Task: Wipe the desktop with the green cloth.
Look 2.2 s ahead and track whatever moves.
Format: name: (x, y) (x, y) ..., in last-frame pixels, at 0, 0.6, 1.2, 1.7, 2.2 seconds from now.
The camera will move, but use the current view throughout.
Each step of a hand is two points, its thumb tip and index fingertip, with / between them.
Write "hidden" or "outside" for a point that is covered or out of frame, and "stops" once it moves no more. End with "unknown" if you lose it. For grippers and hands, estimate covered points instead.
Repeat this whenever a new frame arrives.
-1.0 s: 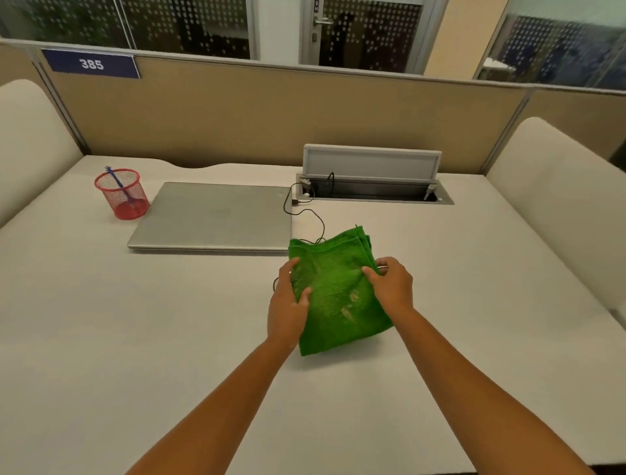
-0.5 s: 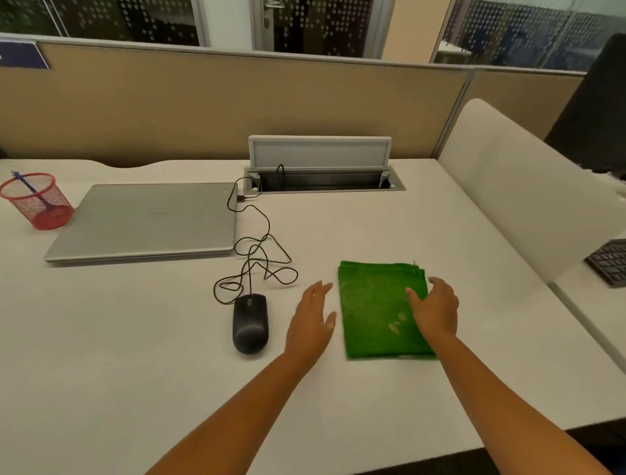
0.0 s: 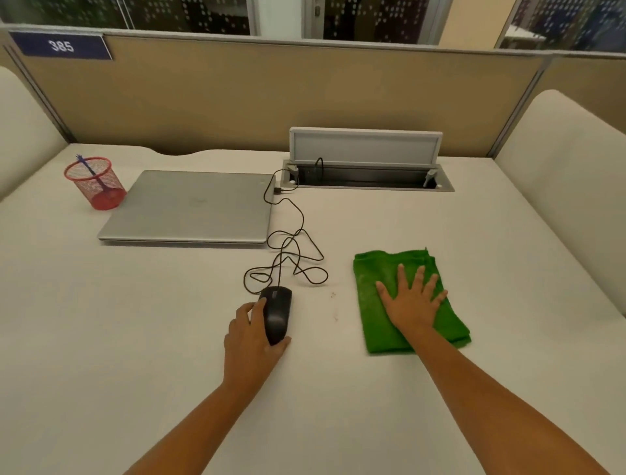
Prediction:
green cloth: (406, 302) (355, 326) (268, 470) outside (175, 346)
black wired mouse: (276, 313) (266, 301) stops
left hand: (289, 340)/(261, 301) (251, 324)/(225, 304) (197, 393)/(186, 369) (58, 402)/(105, 384) (158, 359)/(137, 324)
right hand: (378, 283)/(404, 264) (328, 316)/(329, 285) (225, 459)/(234, 408) (129, 452)/(135, 414) (171, 392)/(189, 347)

